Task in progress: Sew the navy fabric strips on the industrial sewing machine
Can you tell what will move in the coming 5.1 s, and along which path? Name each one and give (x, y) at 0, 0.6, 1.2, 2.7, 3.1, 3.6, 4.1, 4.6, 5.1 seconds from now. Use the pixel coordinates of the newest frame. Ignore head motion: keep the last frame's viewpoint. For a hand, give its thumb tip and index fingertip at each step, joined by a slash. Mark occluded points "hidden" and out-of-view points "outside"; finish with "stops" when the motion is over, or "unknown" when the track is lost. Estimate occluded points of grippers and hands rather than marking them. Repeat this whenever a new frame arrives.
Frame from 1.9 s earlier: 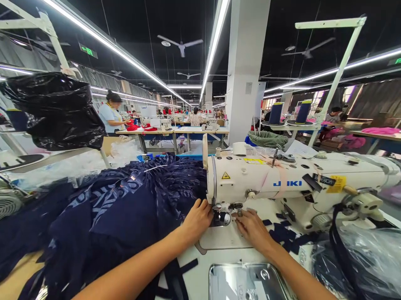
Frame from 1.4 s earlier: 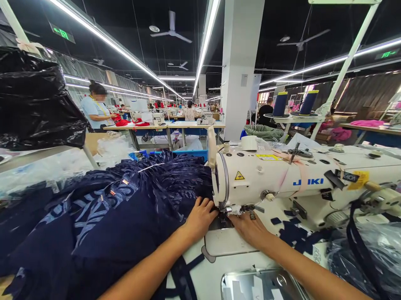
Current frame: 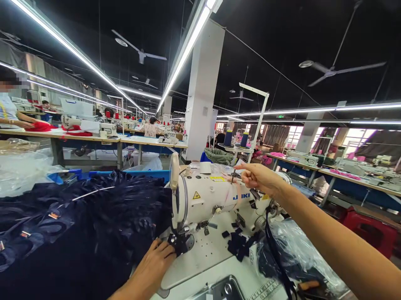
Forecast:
left hand: (172, 261)/(177, 262) (170, 264)/(174, 266) (174, 260)/(175, 266) (175, 264)/(180, 260) (176, 267)/(180, 260) (178, 268)/(179, 263) (174, 271)/(182, 260) (174, 269)/(182, 260) (170, 265)/(180, 253)
right hand: (238, 163)/(235, 169) (234, 139)/(236, 151) (192, 254)/(188, 257) (191, 255)/(184, 258) (194, 257)/(185, 258) (195, 258)/(185, 259) (192, 259)/(184, 260) (192, 257)/(184, 258) (191, 257)/(183, 252)

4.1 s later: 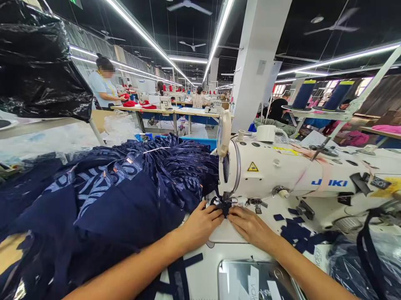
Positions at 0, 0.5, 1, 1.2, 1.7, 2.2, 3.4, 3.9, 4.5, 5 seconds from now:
left hand: (216, 225)/(224, 219) (216, 223)/(224, 218) (213, 219)/(222, 212) (212, 214)/(222, 210) (210, 210)/(213, 203) (214, 207)/(217, 204) (215, 203)/(217, 200) (216, 205)/(218, 206) (216, 204)/(218, 206) (206, 218)/(210, 215)
right hand: (234, 222)/(226, 220) (234, 220)/(226, 218) (233, 220)/(225, 213) (234, 216)/(227, 211) (241, 207)/(231, 207) (233, 211)/(229, 207) (235, 209)/(227, 206) (235, 204)/(231, 204) (235, 202)/(227, 199) (242, 213)/(231, 209)

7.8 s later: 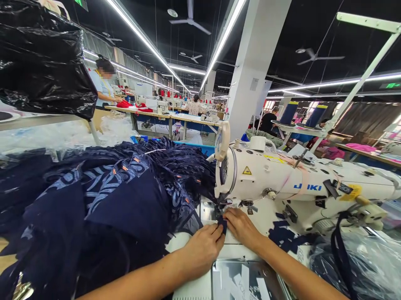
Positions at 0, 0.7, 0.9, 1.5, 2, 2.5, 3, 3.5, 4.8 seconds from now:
navy garment strap: (222, 223) (221, 218) (222, 223) (221, 215) (221, 214) stops
small navy fabric tab: (224, 220) (223, 216) (222, 218) (221, 212) (221, 210) (220, 209) hidden hidden hidden
left hand: (217, 248)/(225, 236) (217, 245)/(222, 240) (217, 243)/(223, 239) (220, 238)/(224, 228) (220, 232)/(224, 225) (221, 229)/(225, 220) (210, 220)/(218, 220) (211, 229)/(219, 222) (204, 216)/(218, 215)
right hand: (229, 220)/(224, 223) (226, 217)/(225, 222) (228, 222)/(221, 223) (232, 220)/(221, 217) (234, 219)/(221, 214) (232, 216)/(221, 211) (227, 223)/(219, 219) (229, 223)/(219, 220) (227, 212)/(221, 210)

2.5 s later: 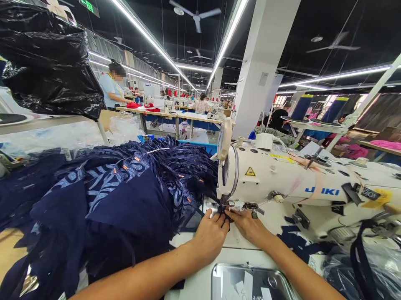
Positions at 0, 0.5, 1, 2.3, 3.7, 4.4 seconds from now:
left hand: (223, 231)/(228, 222) (212, 221)/(220, 221) (213, 230)/(221, 223) (206, 217)/(220, 216) (212, 209)/(216, 206) (212, 207)/(216, 204)
right hand: (235, 218)/(224, 212) (229, 225)/(221, 220) (231, 225)/(221, 222) (230, 214)/(224, 211) (228, 213)/(225, 214) (231, 213)/(223, 210)

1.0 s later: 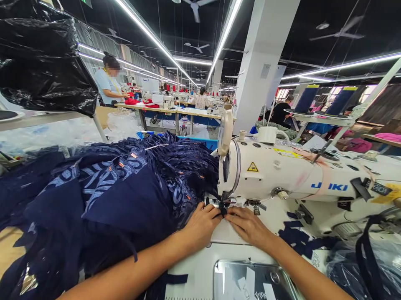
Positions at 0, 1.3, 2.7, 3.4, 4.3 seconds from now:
left hand: (214, 227)/(223, 219) (207, 213)/(221, 212) (213, 205)/(217, 202) (213, 203)/(217, 200) (54, 238)/(88, 221)
right hand: (233, 221)/(222, 218) (231, 210)/(225, 207) (229, 209)/(226, 210) (232, 209)/(224, 206) (245, 216)/(229, 213)

